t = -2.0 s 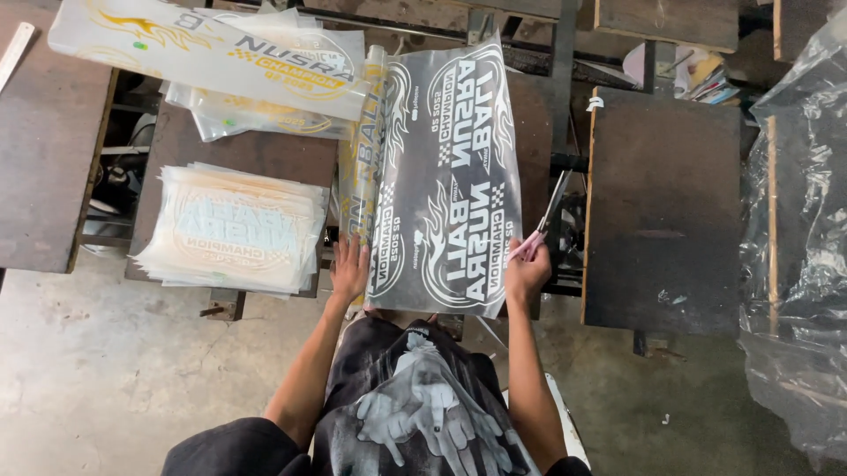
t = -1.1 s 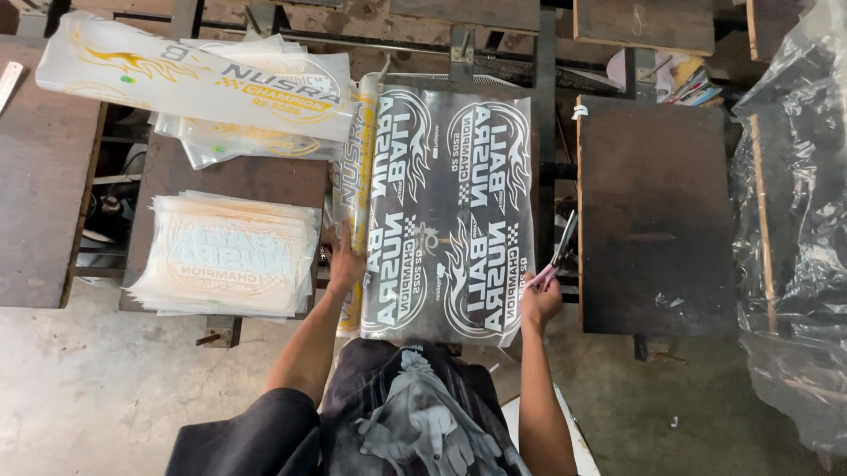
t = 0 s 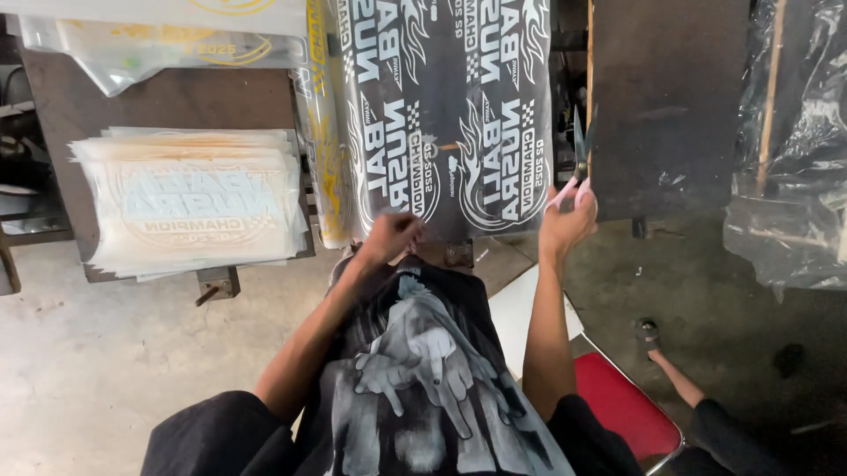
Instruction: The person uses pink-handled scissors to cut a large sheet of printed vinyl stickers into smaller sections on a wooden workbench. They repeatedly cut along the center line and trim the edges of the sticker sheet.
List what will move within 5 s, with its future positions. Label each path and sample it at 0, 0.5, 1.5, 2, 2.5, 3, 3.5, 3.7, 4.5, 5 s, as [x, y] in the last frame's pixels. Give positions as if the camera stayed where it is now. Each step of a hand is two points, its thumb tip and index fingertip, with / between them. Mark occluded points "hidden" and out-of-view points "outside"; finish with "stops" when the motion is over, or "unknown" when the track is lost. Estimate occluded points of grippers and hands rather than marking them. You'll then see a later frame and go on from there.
pink-handled scissors: [580, 172] [482, 292] [470, 294] [469, 293] [465, 286] [465, 276] [464, 270] [468, 268] [467, 244] [466, 234]
roll of printed sticker sheet: [434, 112] [443, 116] [452, 113] [450, 115] [448, 115] [448, 116] [448, 122] [445, 118] stops
left hand: [424, 226]/[427, 228] [436, 235]/[445, 249] [448, 242]/[440, 244] [448, 244]/[444, 245] [446, 247]/[444, 246] [449, 247]/[445, 246] [449, 252]/[445, 250] [434, 248]/[440, 247] [444, 248]/[443, 246] [447, 248]/[444, 245]
right hand: [546, 187]/[569, 194] [474, 304]/[483, 326] [453, 294]/[460, 313] [454, 295]/[461, 315] [450, 294]/[459, 312] [449, 279]/[460, 300] [449, 276]/[459, 297] [451, 266]/[461, 290] [451, 245]/[462, 266] [449, 233]/[463, 256]

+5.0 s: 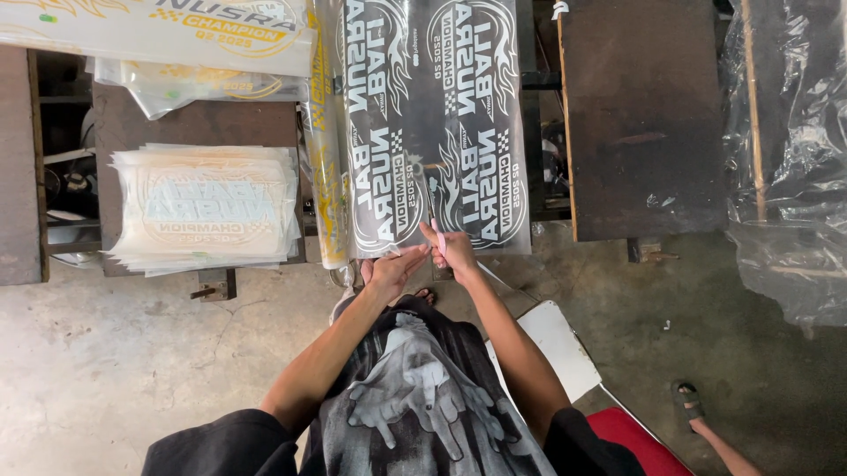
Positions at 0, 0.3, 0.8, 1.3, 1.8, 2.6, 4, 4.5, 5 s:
pink-handled scissors: [435, 225] [432, 214] [426, 195] [425, 172] [432, 173] [440, 176] [432, 153] [427, 135] [425, 124]
left hand: [424, 248]/[423, 248] [423, 246]/[422, 245] [423, 247]/[422, 247] [424, 246]/[423, 250] [413, 209]/[403, 224] [428, 165]/[422, 143] [425, 171]/[421, 172] stops
right hand: [418, 222]/[433, 247] [416, 215]/[430, 240] [409, 201]/[425, 225] [408, 174]/[425, 200] [419, 166]/[429, 197] [422, 171]/[439, 200] [412, 155]/[426, 180] [407, 134]/[422, 162] [406, 122]/[423, 149]

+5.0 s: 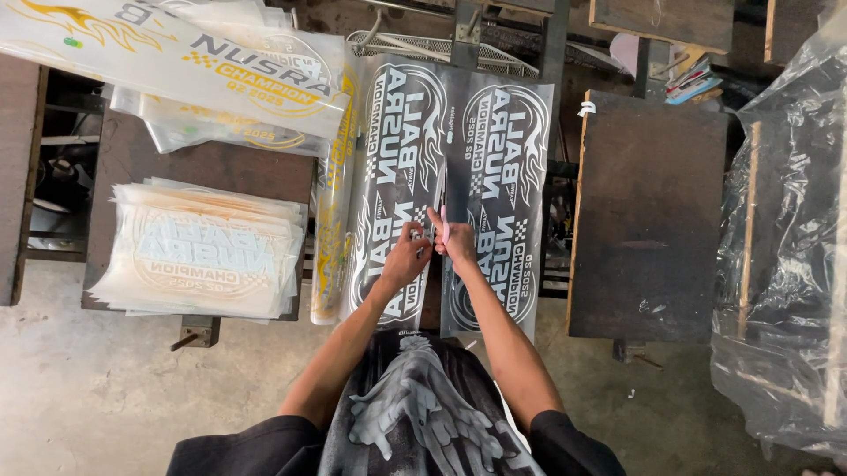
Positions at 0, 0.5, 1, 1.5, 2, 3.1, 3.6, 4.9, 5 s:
pink-handled scissors: [443, 213] [444, 202] [444, 197] [443, 192] [442, 187] [449, 142] [453, 122] [545, 263] [544, 276]
roll of printed sticker sheet: [434, 198] [432, 193] [432, 189] [433, 186] [433, 182] [458, 165] [472, 134] [439, 169] [439, 169]
left hand: [433, 251]/[429, 253] [434, 250]/[427, 252] [435, 250]/[428, 252] [433, 250]/[427, 252] [433, 250]/[427, 252] [434, 248]/[430, 249] [438, 242]/[433, 248] [475, 184]/[461, 187] [466, 177]/[461, 180]
right hand: [425, 208]/[436, 236] [426, 200]/[438, 228] [424, 196]/[436, 223] [425, 191]/[436, 218] [424, 182]/[434, 211] [429, 140]/[439, 169] [435, 121]/[442, 149] [526, 271]/[544, 279] [525, 284]/[544, 291]

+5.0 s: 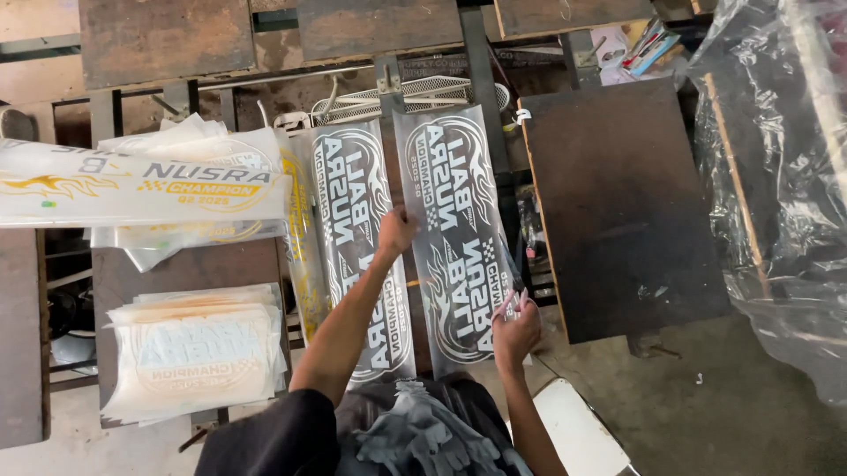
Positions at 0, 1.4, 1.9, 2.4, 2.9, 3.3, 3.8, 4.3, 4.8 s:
pink-handled scissors: [513, 294] [452, 347] [439, 338] [439, 338] [441, 335] [439, 333] [435, 326] [431, 323] [424, 319]
sticker strip with two white logos: [461, 241] [414, 244] [412, 249] [411, 251] [415, 258] [416, 256] stops
left hand: [415, 217]/[413, 220] [418, 294]/[416, 292] [418, 297]/[417, 297] [416, 298]/[417, 297] [417, 305]/[417, 302] [417, 305]/[416, 301] [417, 307]/[414, 302] [420, 306]/[415, 304] [392, 300]/[400, 303]
right hand: [498, 306]/[517, 309] [441, 355]/[457, 380] [424, 340]/[439, 360] [424, 343]/[441, 364] [427, 344]/[444, 364] [426, 344]/[443, 362] [420, 338]/[438, 354] [416, 327]/[433, 347] [405, 320]/[416, 341]

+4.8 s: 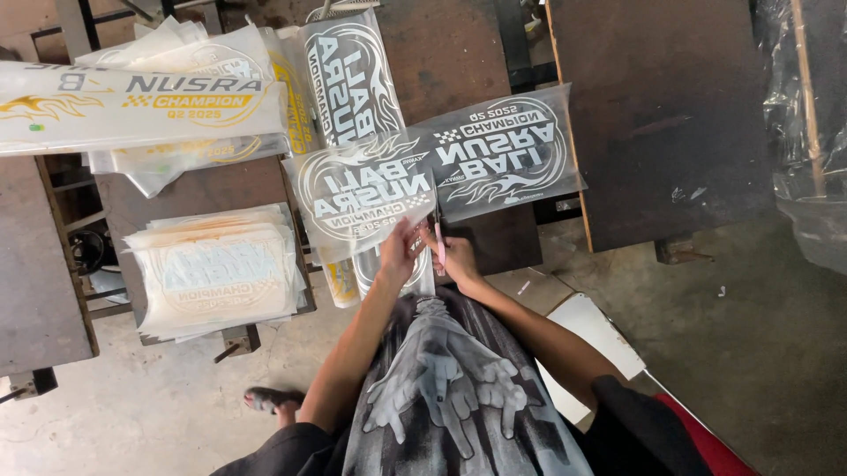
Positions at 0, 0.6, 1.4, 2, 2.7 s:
pink-handled scissors: [439, 231] [438, 228] [437, 220] [438, 211] [450, 199]
right hand: [420, 232]/[432, 254] [418, 223]/[430, 248] [416, 218]/[431, 243] [420, 208]/[438, 234] [426, 191]/[449, 215]

